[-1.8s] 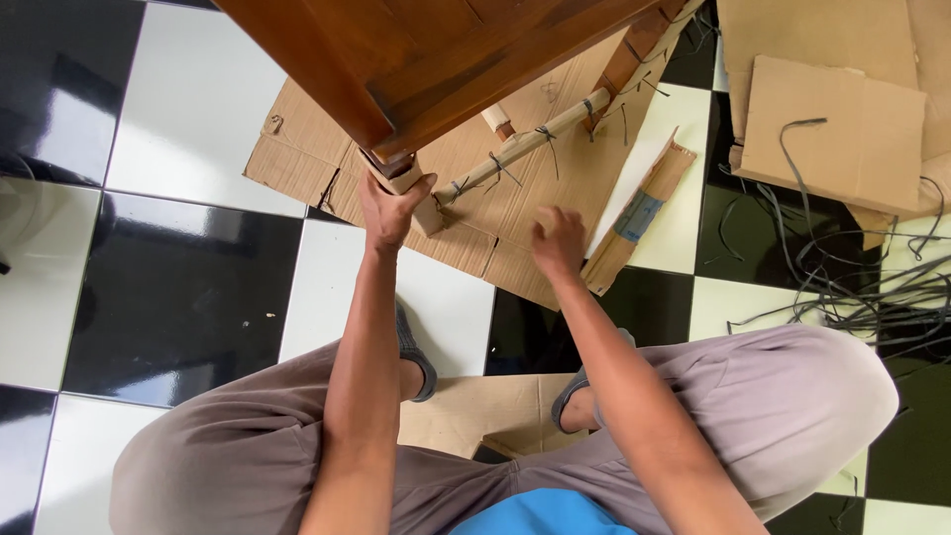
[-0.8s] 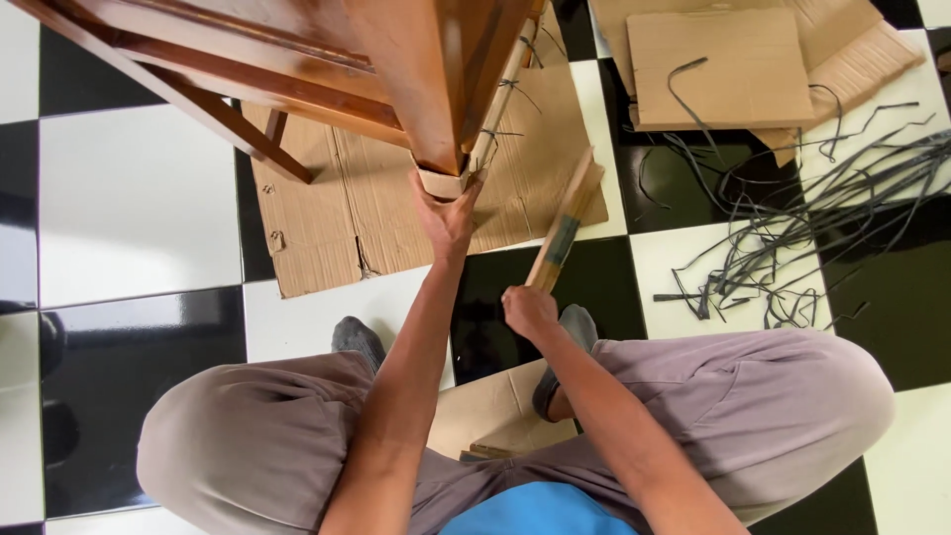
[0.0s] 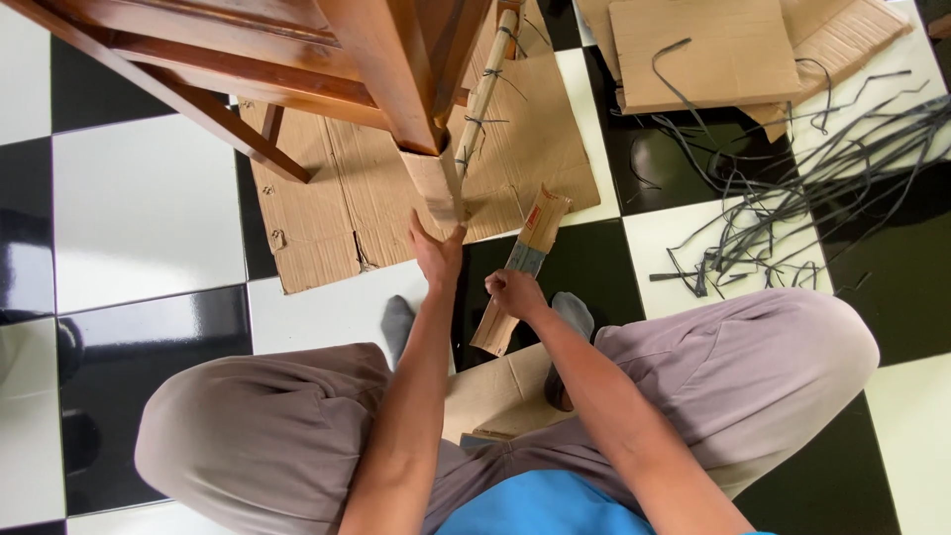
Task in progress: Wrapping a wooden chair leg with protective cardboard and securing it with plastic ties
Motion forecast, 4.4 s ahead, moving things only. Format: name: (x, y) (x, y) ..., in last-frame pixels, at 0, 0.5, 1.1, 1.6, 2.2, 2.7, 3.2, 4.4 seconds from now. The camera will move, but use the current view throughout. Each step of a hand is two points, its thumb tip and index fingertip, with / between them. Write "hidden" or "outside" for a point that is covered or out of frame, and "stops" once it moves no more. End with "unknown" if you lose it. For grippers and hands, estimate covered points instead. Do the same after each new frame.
black plastic tie: (633, 165) (633, 165) (633, 165) (629, 175) (513, 213) (480, 216) (520, 101) (442, 156)
left hand: (465, 226)/(415, 208) (553, 252)/(545, 244) (583, 299)/(569, 277) (573, 307)/(566, 289) (514, 197)/(518, 212) (476, 208)/(486, 207) (466, 169)/(398, 151) (401, 164)/(419, 124)
right hand: (492, 284)/(488, 279) (572, 268)/(567, 267) (628, 194)/(641, 183) (632, 189)/(633, 176) (516, 230)/(508, 226) (495, 216)/(491, 215) (535, 108)/(534, 125) (417, 183)/(428, 131)

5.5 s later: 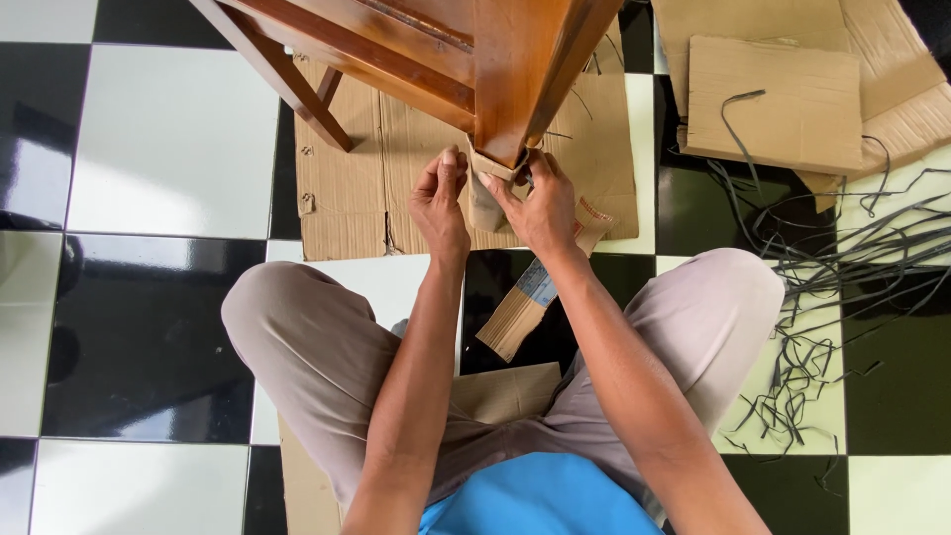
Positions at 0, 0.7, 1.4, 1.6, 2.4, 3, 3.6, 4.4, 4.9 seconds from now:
black plastic tie: (477, 163) (463, 149) (470, 186) (479, 187) (492, 197) (486, 197) (487, 194) (488, 198) (489, 190)
left hand: (449, 156)/(451, 149) (433, 131)/(442, 142) (457, 193)/(464, 188) (480, 199)/(483, 197) (496, 209)/(496, 214) (491, 219)/(494, 216) (491, 211)/(494, 209) (478, 200)/(482, 205) (483, 199)/(488, 199)
right hand: (482, 176)/(515, 169) (479, 188)/(509, 171) (489, 187)/(509, 178) (491, 188)/(511, 175) (498, 234)/(495, 238) (484, 198)/(487, 198) (497, 204)/(496, 209) (500, 208)/(498, 209) (505, 201)/(503, 195)

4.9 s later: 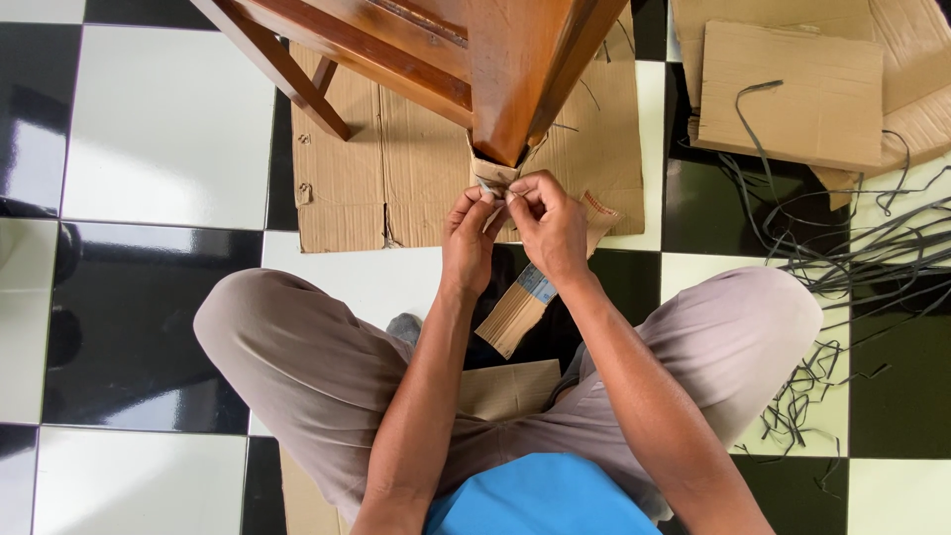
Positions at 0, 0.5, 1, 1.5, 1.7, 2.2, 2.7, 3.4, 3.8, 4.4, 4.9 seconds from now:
left hand: (489, 195)/(493, 194) (501, 214)/(495, 195) (486, 189)/(484, 192) (468, 179)/(471, 188) (480, 191)/(483, 201) (494, 206)/(495, 211) (497, 209)/(497, 211) (496, 193)/(503, 189) (500, 192)/(503, 190) (497, 193)/(503, 191) (496, 199)/(501, 194)
right hand: (512, 198)/(510, 191) (512, 206)/(505, 200) (527, 184)/(532, 184) (522, 185)/(531, 188) (524, 181)/(532, 188) (523, 190)/(525, 197) (513, 201)/(500, 191) (515, 197)/(509, 191) (514, 196)/(527, 195) (512, 199)/(507, 193) (510, 198)/(506, 196)

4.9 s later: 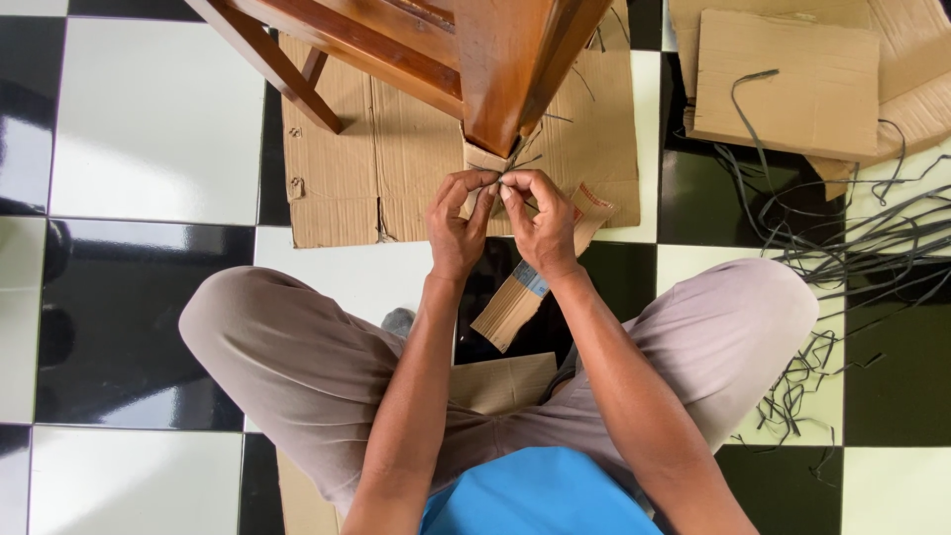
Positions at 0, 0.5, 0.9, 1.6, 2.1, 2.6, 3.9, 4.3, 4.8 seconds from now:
left hand: (492, 185)/(496, 180) (490, 181)/(492, 180) (490, 186)/(497, 180) (496, 184)/(497, 178) (495, 181)/(498, 178) (480, 178)/(482, 174) (521, 199)/(518, 205) (594, 286)/(593, 283) (608, 321)/(607, 319)
right hand: (506, 184)/(502, 182) (503, 187)/(500, 186) (503, 189)/(502, 181) (507, 187)/(505, 180) (506, 185)/(504, 183) (529, 176)/(530, 181) (559, 234)/(558, 232) (611, 284)/(609, 284) (660, 334)/(670, 335)

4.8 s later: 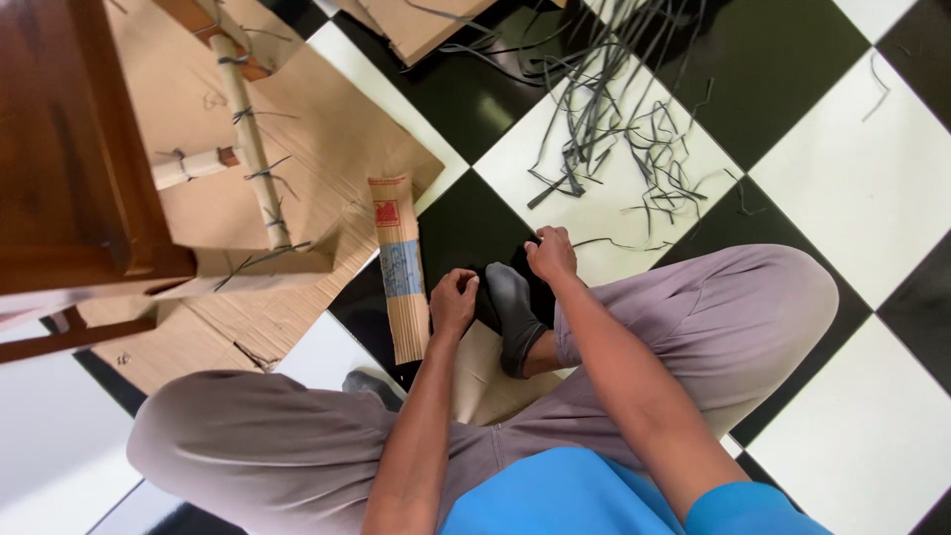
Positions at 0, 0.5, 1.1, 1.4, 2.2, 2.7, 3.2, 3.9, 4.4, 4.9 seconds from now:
black plastic tie: (617, 244) (617, 244) (592, 240) (577, 233) (466, 236) (333, 273) (208, 270) (187, 312) (220, 327) (237, 324)
left hand: (473, 280)/(473, 277) (478, 280)/(479, 278) (479, 281)/(480, 280) (478, 279)/(480, 278) (439, 244)/(442, 244) (306, 277)/(310, 285) (170, 297)/(159, 283) (181, 331)/(197, 329) (202, 334)/(211, 330) (244, 341)/(251, 341)
right hand: (530, 242)/(540, 233) (556, 261)/(573, 252) (531, 274)/(535, 240) (536, 256)/(531, 243) (450, 266)/(440, 261) (361, 271)/(369, 274) (241, 244)/(252, 244) (252, 270)/(252, 271) (251, 323)/(252, 323) (258, 322)/(263, 319)

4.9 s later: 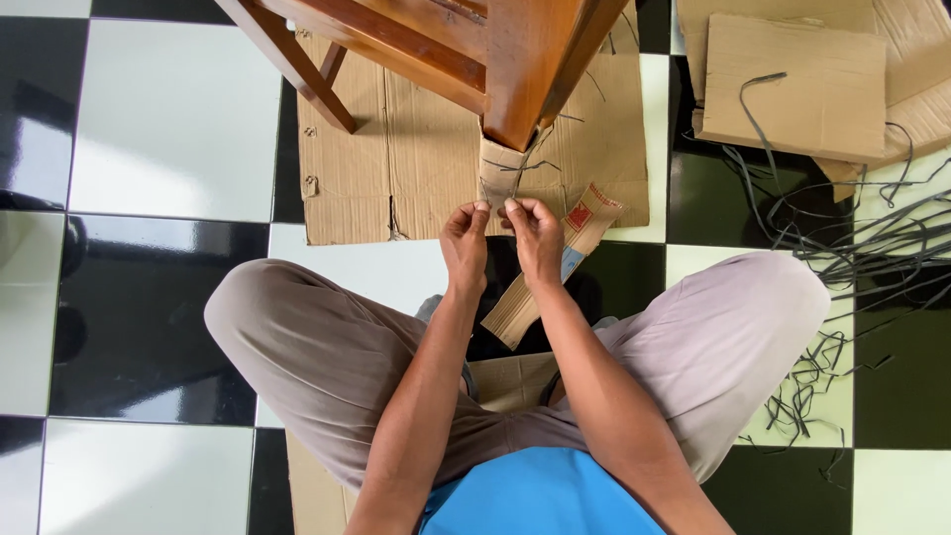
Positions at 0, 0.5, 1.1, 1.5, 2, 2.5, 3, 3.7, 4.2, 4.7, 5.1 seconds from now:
left hand: (485, 205)/(488, 210) (503, 215)/(502, 219) (488, 204)/(491, 205) (487, 209)/(490, 213) (473, 187)/(481, 193) (488, 193)/(497, 180) (491, 209)/(486, 205) (482, 197)/(485, 201) (479, 185)/(479, 186) (519, 201)/(517, 202) (514, 208)/(514, 209)
right hand: (507, 202)/(505, 203) (496, 198)/(497, 198) (497, 198)/(502, 202) (505, 195)/(499, 189) (500, 199)/(494, 198) (501, 196)/(503, 198) (515, 203)/(508, 198) (549, 165)/(546, 174) (547, 164)/(541, 179) (540, 193)/(536, 204) (525, 192)/(527, 197)

